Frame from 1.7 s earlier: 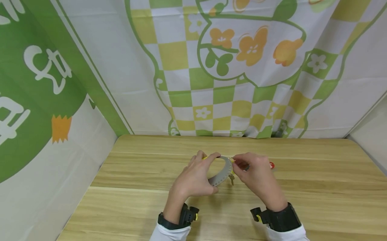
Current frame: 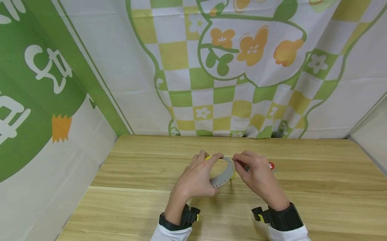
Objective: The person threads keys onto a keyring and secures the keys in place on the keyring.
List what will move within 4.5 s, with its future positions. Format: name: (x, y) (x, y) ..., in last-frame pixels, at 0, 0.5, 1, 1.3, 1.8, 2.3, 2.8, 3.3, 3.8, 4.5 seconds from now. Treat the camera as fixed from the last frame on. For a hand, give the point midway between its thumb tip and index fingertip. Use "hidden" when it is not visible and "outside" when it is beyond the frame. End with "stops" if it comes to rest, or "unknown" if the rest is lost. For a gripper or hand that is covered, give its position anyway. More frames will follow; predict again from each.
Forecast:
perforated metal keyring with yellow handle: (220, 172) (220, 172) (218, 171) (219, 171) (219, 171) (215, 166) (211, 162) stops
key with yellow tag: (233, 176) (235, 174) (230, 173) (231, 179) (227, 165) hidden hidden hidden hidden hidden
key with red tag: (271, 166) (271, 166) (271, 166) (271, 166) (271, 166) (271, 166) (271, 166) (266, 169) (264, 171) (263, 173)
left hand: (215, 171) (215, 171) (215, 170) (216, 171) (215, 170) (212, 165) (210, 162) stops
right hand: (227, 161) (228, 160) (228, 159) (227, 160) (229, 157) (237, 155) (256, 160) (256, 166) (258, 169) (263, 170)

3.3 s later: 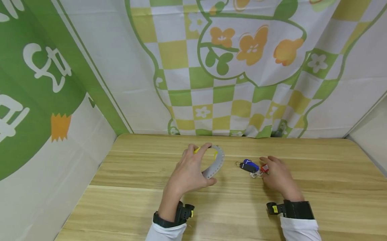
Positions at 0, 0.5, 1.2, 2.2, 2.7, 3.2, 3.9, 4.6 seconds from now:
key with red tag: (265, 169) (263, 170) (262, 172) (260, 166) (255, 164) (251, 162) (253, 164) (245, 166)
right hand: (255, 166) (257, 168) (263, 169) (254, 154) (250, 151) (247, 152) (246, 153) (243, 155)

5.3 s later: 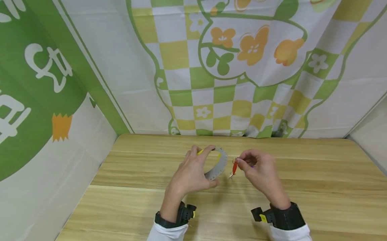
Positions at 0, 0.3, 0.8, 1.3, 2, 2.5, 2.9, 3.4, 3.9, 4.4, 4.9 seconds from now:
perforated metal keyring with yellow handle: (212, 163) (215, 165) (215, 167) (216, 168) (216, 169) (217, 169) (217, 170) (216, 166) (215, 168) (215, 165) (215, 164)
key with red tag: (234, 169) (231, 172) (231, 173) (231, 175) (231, 178) (231, 179) (233, 178) (230, 170) (231, 171) (228, 168) (229, 167)
right hand: (231, 160) (228, 162) (227, 163) (228, 165) (228, 167) (227, 168) (228, 167) (226, 159) (225, 160) (224, 157) (226, 157)

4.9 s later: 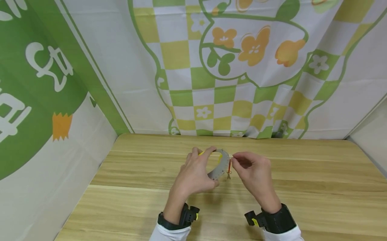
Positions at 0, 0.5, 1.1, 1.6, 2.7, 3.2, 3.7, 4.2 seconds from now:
key with red tag: (229, 167) (229, 169) (231, 170) (234, 171) (232, 175) stops

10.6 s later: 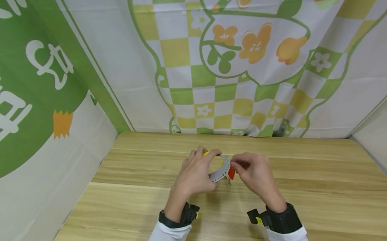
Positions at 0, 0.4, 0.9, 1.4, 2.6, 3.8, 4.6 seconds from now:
key with red tag: (232, 173) (231, 176) (232, 176) (231, 174) (231, 174) (229, 173) (226, 167)
right hand: (225, 163) (224, 164) (224, 164) (225, 164) (224, 163) (224, 162) (249, 160)

